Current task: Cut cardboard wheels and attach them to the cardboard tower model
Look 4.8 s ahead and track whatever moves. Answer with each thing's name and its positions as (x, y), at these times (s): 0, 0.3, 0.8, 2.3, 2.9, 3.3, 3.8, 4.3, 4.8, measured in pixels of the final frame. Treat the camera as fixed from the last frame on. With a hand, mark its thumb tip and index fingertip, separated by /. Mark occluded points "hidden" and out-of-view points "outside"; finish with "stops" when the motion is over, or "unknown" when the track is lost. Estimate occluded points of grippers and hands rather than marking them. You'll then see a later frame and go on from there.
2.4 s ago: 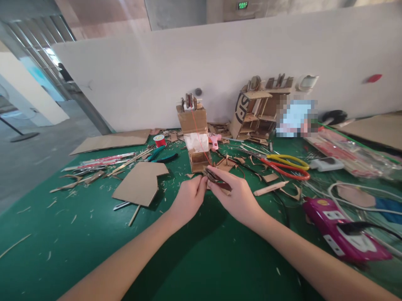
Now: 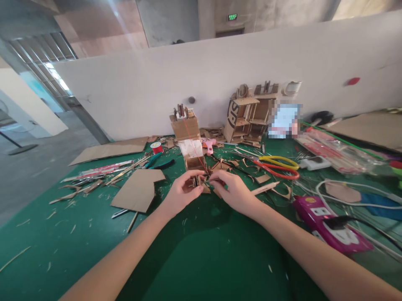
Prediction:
stack of round cardboard wheels: (196, 181) (193, 188) (193, 190) (165, 177) (205, 208) stops
thin wooden axle stick: (207, 182) (204, 186) (207, 189) (260, 148) (214, 160) (222, 155) (200, 175) stops
cardboard tower model with white panel: (189, 142) (189, 142) (189, 142) (189, 142) (189, 142) (189, 142) (189, 142) (177, 148) (174, 150)
left hand: (204, 186)/(204, 176) (209, 189)/(200, 190) (207, 192)/(200, 192) (180, 170)/(179, 179) (214, 219)/(208, 198) (187, 174)/(179, 159) (184, 142)/(183, 125) (190, 143)/(178, 146) (186, 147)/(173, 136)
right hand: (212, 182)/(208, 184) (207, 182)/(210, 190) (212, 175)/(225, 190) (241, 159)/(249, 178) (224, 163)/(228, 179) (221, 166)/(221, 169) (214, 187)/(209, 181) (217, 189)/(208, 176) (215, 187)/(206, 177)

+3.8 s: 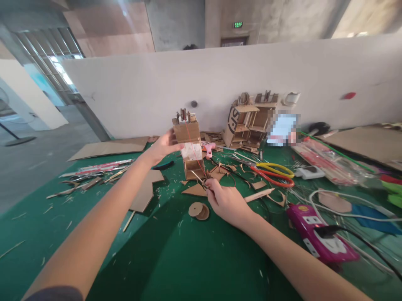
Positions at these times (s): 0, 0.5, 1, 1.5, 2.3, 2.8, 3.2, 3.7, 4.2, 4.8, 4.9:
cardboard tower model with white panel: (190, 145) (177, 150) (174, 152) (174, 153) (172, 149) stops
left hand: (185, 145)/(184, 128) (191, 146)/(178, 149) (186, 150)/(174, 139) (175, 150)/(162, 143) (187, 174)/(192, 172) (185, 176)/(192, 172) (185, 178)/(193, 174) stops
right hand: (211, 191)/(206, 184) (214, 192)/(206, 179) (212, 191)/(203, 180) (210, 191)/(202, 178) (209, 190)/(201, 178) (208, 192)/(200, 179) (208, 192)/(200, 179) (207, 193)/(199, 179) stops

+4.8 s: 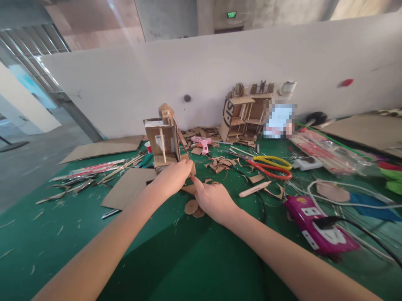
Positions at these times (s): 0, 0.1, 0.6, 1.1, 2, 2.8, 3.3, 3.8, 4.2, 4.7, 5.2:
left hand: (180, 175)/(190, 171) (179, 175)/(188, 173) (181, 175)/(188, 173) (177, 173)/(186, 174) (180, 174)/(186, 173) (181, 174)/(187, 172) (183, 172)/(188, 169) (182, 172)/(188, 169) (186, 173)/(189, 172) stops
right hand: (201, 192)/(192, 178) (200, 191)/(192, 178) (200, 191)/(192, 178) (201, 190)/(193, 176) (200, 191)/(192, 177) (197, 178)/(196, 174) (194, 184)/(191, 174) (191, 173)/(185, 171) (195, 183)/(192, 176) (193, 171)/(189, 171) (191, 168)/(188, 167)

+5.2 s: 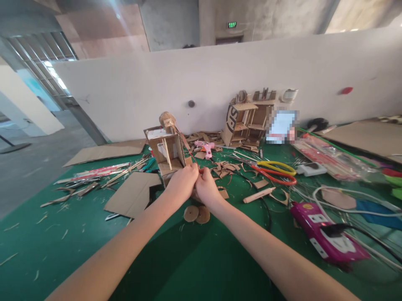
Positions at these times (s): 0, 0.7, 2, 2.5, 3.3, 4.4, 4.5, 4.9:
thin wooden axle stick: hidden (192, 181) (195, 174) (195, 172) (191, 173) stops
cardboard tower model with white panel: (168, 153) (173, 150) (183, 149) (191, 147) (185, 149) stops
left hand: (192, 177)/(195, 175) (186, 185)/(191, 183) (187, 185)/(198, 180) (181, 178)/(190, 167) (177, 175)/(179, 179) stops
right hand: (196, 173)/(193, 171) (189, 194)/(190, 175) (206, 174)/(200, 163) (207, 174)/(204, 170) (204, 175)/(199, 169) stops

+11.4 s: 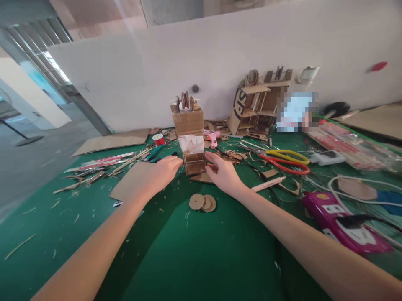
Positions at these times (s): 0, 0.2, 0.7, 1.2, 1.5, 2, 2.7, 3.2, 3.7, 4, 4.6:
cardboard tower model with white panel: (190, 135) (191, 136) (190, 137) (188, 137) (186, 138) (189, 140) (191, 140) (191, 141) (201, 137) (195, 138) (194, 141)
left hand: (180, 164)/(181, 171) (180, 164)/(180, 172) (183, 163)/(181, 173) (181, 166)/(177, 174) (178, 168)/(174, 176) (186, 165)/(179, 175) (187, 168)/(181, 178) (189, 164)/(186, 175) (188, 169)/(187, 168) (186, 169)/(185, 175) (192, 167)/(189, 173)

